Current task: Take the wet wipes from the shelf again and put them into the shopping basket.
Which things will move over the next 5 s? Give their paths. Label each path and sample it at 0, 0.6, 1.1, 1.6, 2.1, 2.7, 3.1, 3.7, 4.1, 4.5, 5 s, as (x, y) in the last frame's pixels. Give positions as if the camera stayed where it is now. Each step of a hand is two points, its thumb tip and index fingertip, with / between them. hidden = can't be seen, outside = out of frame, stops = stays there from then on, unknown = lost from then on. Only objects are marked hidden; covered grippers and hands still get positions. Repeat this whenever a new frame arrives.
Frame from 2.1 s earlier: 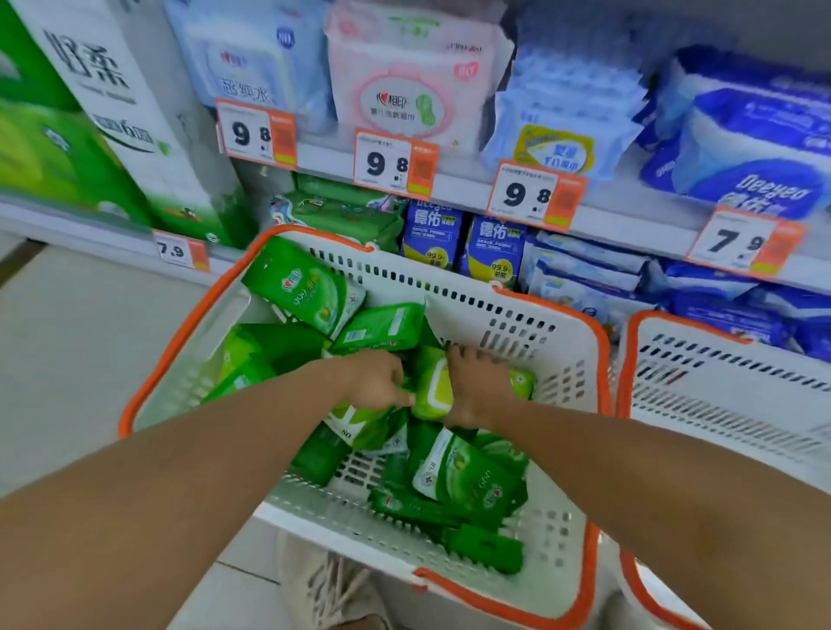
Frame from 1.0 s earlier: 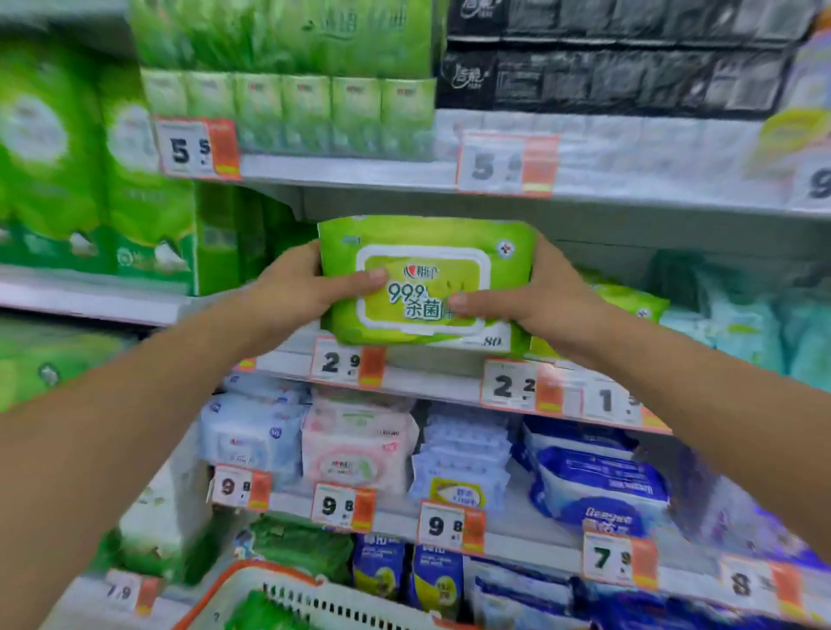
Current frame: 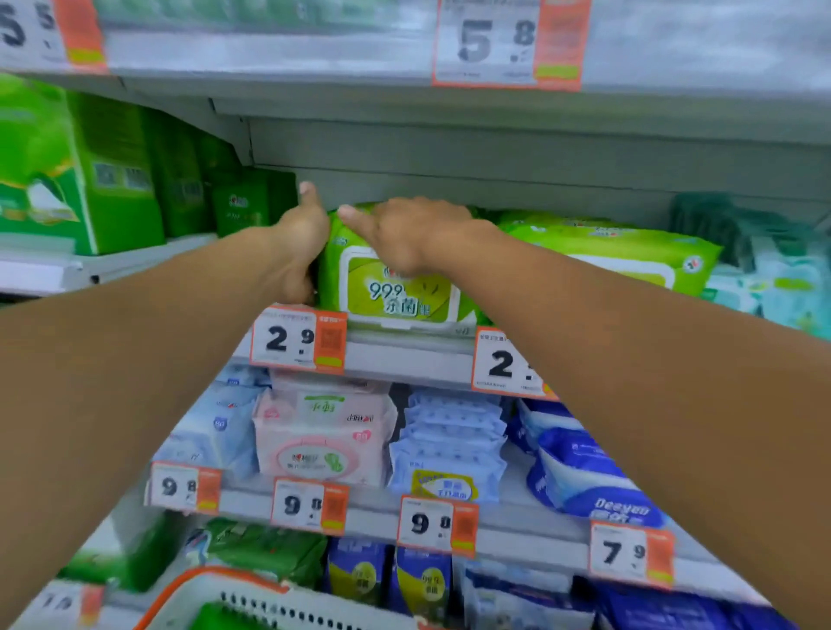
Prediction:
large lime-green wet wipes pack with white lid: (403, 275) hidden hidden hidden (385, 255) stops
large lime-green wet wipes pack with white lid: hidden outside outside outside outside (663, 203) (616, 164) (570, 172) (561, 173) (562, 173) (588, 167)
left hand: (316, 186)/(362, 243) outside outside outside outside (563, 160)/(516, 203) (575, 155)/(523, 137) (504, 209)/(494, 157) (505, 204)/(499, 159) (505, 199)/(500, 165) (522, 208)/(516, 215)
right hand: (360, 212)/(352, 212) outside outside outside outside/(458, 601) (705, 212)/(665, 234) (649, 179)/(647, 186) (580, 212)/(629, 158) (575, 213)/(607, 186) (556, 213)/(532, 202) (606, 192)/(582, 181)

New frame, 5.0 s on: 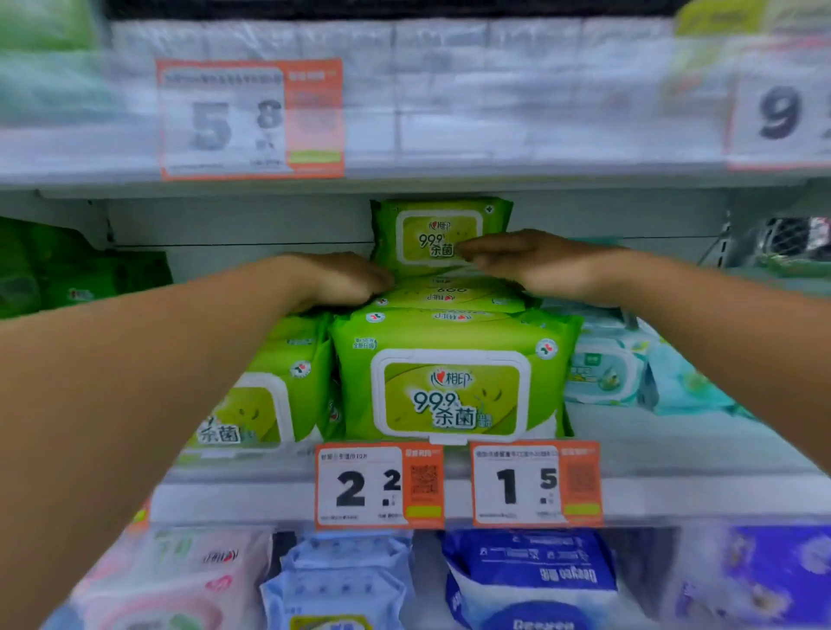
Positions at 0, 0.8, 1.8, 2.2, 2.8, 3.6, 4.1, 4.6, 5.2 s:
large lime-green wet wipes pack with white lid: (441, 236) hidden hidden hidden hidden (463, 224) stops
bunch of small green wet wipe packets: hidden hidden outside outside outside outside outside (69, 329) (59, 328)
left hand: (392, 280)/(393, 285) outside outside outside outside outside outside outside outside
right hand: (467, 261)/(448, 248) outside outside outside outside outside outside (11, 342)/(100, 313) (32, 311)/(124, 329)

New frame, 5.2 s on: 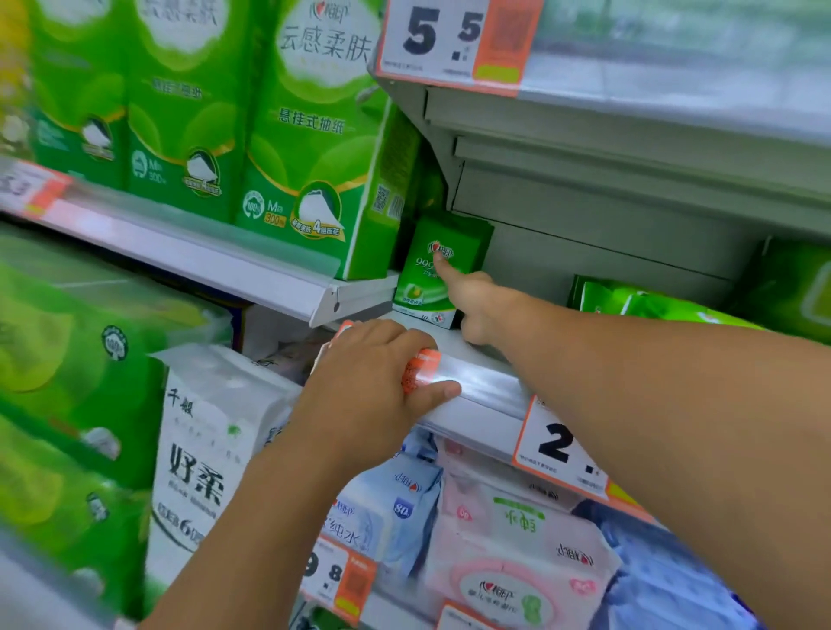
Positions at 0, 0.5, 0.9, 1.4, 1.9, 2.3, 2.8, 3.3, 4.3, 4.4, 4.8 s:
left hand: (461, 378)/(438, 354) (460, 377)/(437, 336) (458, 375)/(437, 329) (455, 586)/(433, 572) outside outside outside outside outside outside (830, 304)/(786, 278)
right hand: (435, 249)/(461, 287) (460, 270)/(451, 291) (449, 260)/(459, 284) (542, 598)/(540, 604) outside outside outside outside outside outside outside

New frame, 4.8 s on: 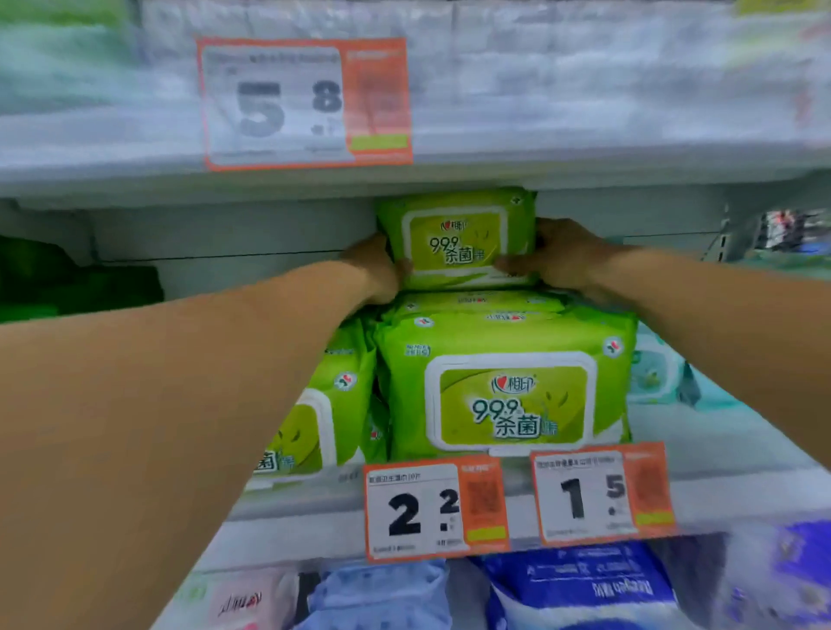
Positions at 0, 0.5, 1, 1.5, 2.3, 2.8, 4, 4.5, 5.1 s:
large lime-green wet wipes pack with white lid: (457, 240) (478, 243) stops
left hand: (410, 256)/(390, 240) (308, 466)/(310, 451) unknown
right hand: (492, 267)/(498, 244) (482, 454)/(490, 397) outside outside outside outside unknown

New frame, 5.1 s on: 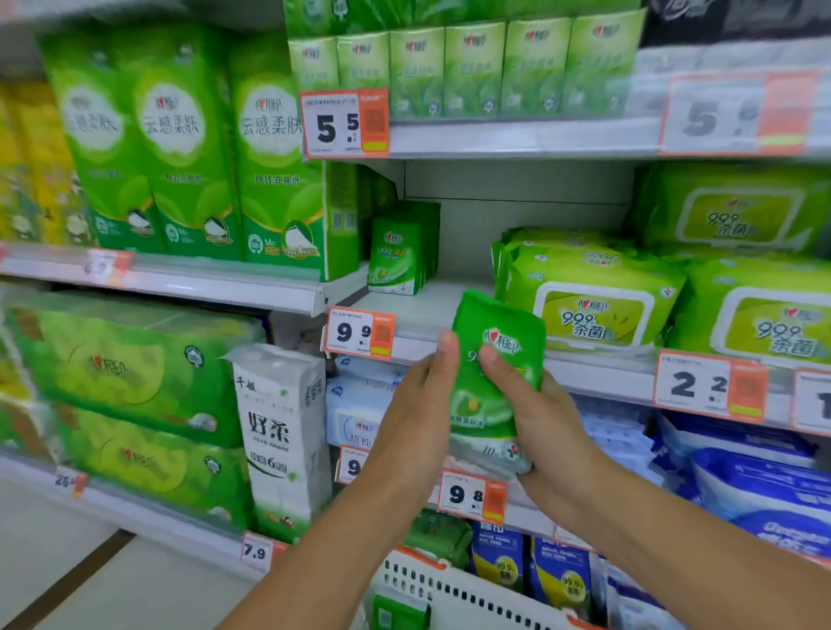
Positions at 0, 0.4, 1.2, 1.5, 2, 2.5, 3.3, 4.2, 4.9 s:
bunch of small green wet wipe packets: (493, 379) (405, 267) (376, 265) stops
bunch of small green wet wipe packets: hidden hidden hidden hidden outside outside outside outside (436, 529)
left hand: (451, 322)/(484, 345) (345, 298)/(345, 281) (388, 342)/(361, 292) (406, 423)/(395, 422) outside outside outside outside (423, 485)/(375, 468)
right hand: (477, 358)/(472, 345) (383, 278)/(394, 266) (378, 226)/(386, 260) (409, 357)/(407, 363) outside outside outside outside (471, 507)/(472, 486)

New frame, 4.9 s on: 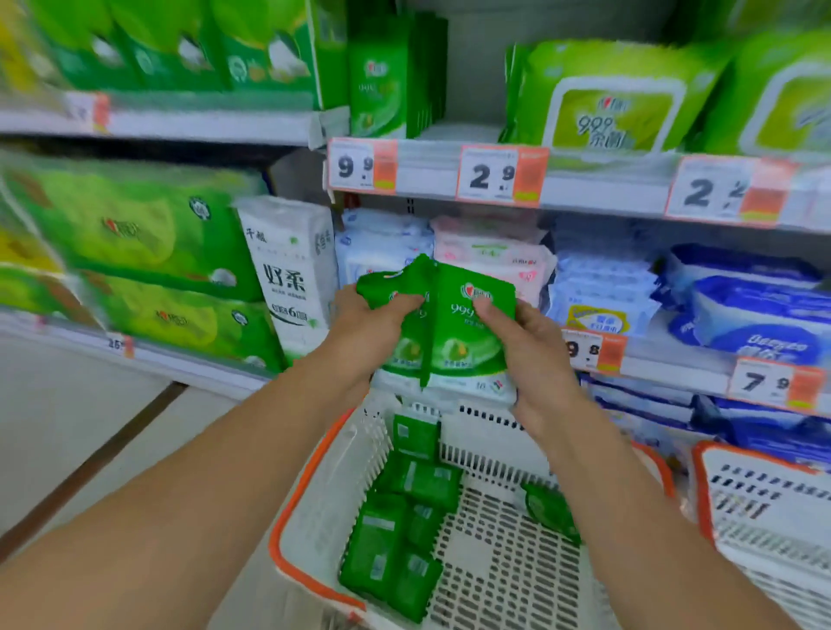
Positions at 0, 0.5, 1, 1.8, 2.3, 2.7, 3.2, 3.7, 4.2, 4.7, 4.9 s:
bunch of small green wet wipe packets: (441, 331) (419, 211) (381, 91) hidden hidden hidden hidden hidden hidden hidden hidden
small green wet wipe packet: (374, 543) (374, 543) (374, 543) (374, 543) (383, 517) (385, 447) (361, 499) (415, 417) (403, 461) (422, 484) (431, 539)
small green wet wipe packet: (552, 510) (552, 510) (552, 510) (552, 510) (534, 516) (431, 487) (425, 475) (502, 412) (504, 449) (458, 441) (439, 469)
left hand: (429, 292)/(385, 288) (403, 122)/(423, 137) (398, 195)/(374, 135) (454, 464)/(444, 446) (455, 534)/(437, 543) (398, 460)/(393, 462) (354, 467)/(359, 459) (379, 401)/(396, 397) (400, 395)/(408, 403) (415, 448)/(427, 454) (448, 451)/(448, 464)
right hand: (473, 306)/(475, 299) (397, 226)/(392, 191) (350, 105)/(398, 101) (508, 450)/(516, 463) (557, 536)/(561, 532) (432, 477)/(430, 471) (440, 494)/(445, 501) (502, 437)/(465, 438) (488, 463)/(464, 474) (449, 470)/(425, 470) (443, 506)/(433, 503)

